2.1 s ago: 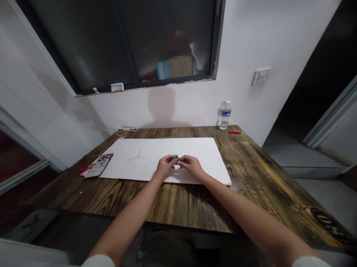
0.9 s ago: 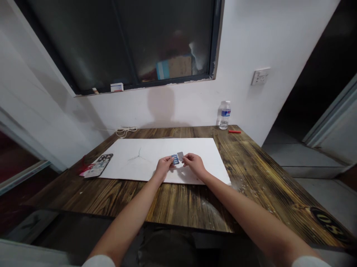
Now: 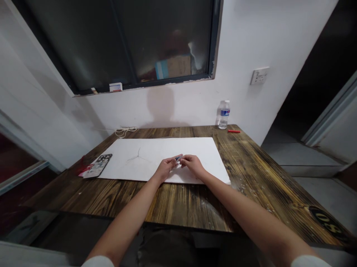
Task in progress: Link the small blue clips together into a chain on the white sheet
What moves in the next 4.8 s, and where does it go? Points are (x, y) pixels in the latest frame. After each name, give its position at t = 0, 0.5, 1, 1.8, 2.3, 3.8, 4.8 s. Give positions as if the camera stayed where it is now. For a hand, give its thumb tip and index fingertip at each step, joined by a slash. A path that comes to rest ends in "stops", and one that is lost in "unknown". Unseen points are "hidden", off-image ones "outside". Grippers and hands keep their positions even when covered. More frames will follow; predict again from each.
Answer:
small blue and white pack: (177, 159) (176, 162) (176, 161) (175, 159) (174, 158) (176, 158) (170, 155)
left hand: (176, 159)/(180, 159) (175, 162)/(183, 161) (179, 163)/(181, 157) (176, 158)/(176, 154) (174, 157)/(173, 154) (177, 160)/(176, 155) (174, 157)/(172, 151)
right hand: (180, 159)/(180, 162) (179, 163)/(180, 167) (178, 163)/(177, 164) (175, 164)/(177, 162) (175, 164)/(177, 164) (177, 166)/(179, 166) (181, 158)/(182, 161)

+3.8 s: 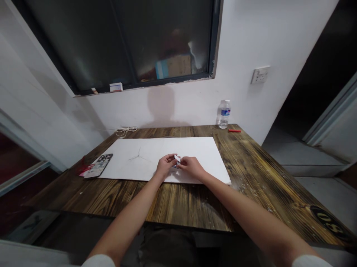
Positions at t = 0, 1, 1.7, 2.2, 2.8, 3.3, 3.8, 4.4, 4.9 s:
small blue and white pack: (176, 158) (170, 154) (173, 159) (172, 159) (174, 164) (171, 164) (179, 170) (180, 169) hidden
left hand: (178, 160)/(177, 155) (174, 156)/(172, 151) (178, 161)/(178, 154) (173, 155)/(173, 151) (176, 158)/(175, 153) (171, 154)/(169, 150) (180, 166)/(184, 163) (184, 176)/(186, 163) (169, 156)/(169, 155)
right hand: (178, 165)/(180, 166) (181, 157)/(182, 161) (185, 154)/(184, 160) (185, 154)/(185, 159) (185, 154)/(185, 160) (185, 155)/(186, 160) (185, 154)/(186, 160) (186, 154)/(186, 159) (178, 176)/(171, 174)

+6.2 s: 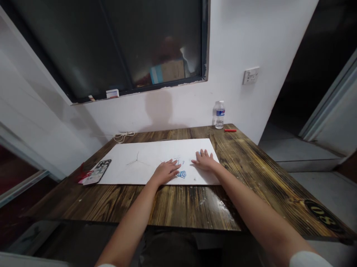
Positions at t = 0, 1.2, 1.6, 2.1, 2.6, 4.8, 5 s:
left hand: (179, 172)/(182, 166) (181, 177)/(186, 172) (174, 165)/(172, 158) (179, 170)/(180, 159) (178, 171)/(179, 162) (179, 182)/(173, 177) (178, 176)/(174, 174)
right hand: (191, 159)/(196, 152) (185, 168)/(182, 160) (185, 177)/(180, 161) (177, 172)/(179, 156) (184, 176)/(183, 161) unknown

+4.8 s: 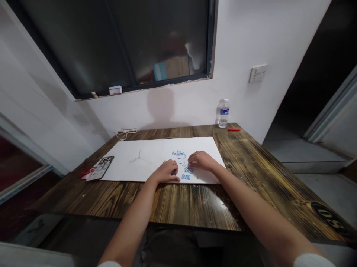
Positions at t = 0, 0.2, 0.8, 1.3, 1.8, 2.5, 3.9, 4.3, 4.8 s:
small blue and white pack: (186, 177) (186, 177) hidden hidden (178, 173) stops
left hand: (182, 180)/(176, 175) (180, 174)/(177, 172) (185, 171)/(187, 165) (182, 169)/(183, 161) (181, 167)/(182, 167) (179, 167)/(181, 162) unknown

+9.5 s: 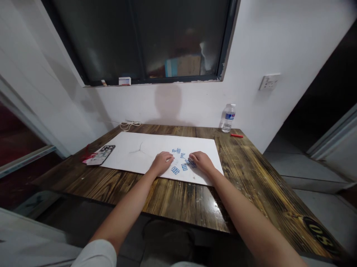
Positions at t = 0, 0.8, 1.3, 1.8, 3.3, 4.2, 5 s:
small blue and white pack: (184, 168) hidden hidden hidden (185, 165) (184, 164) (178, 158)
right hand: (190, 155)/(188, 158) (177, 173)/(173, 170) (179, 172)/(176, 171) unknown

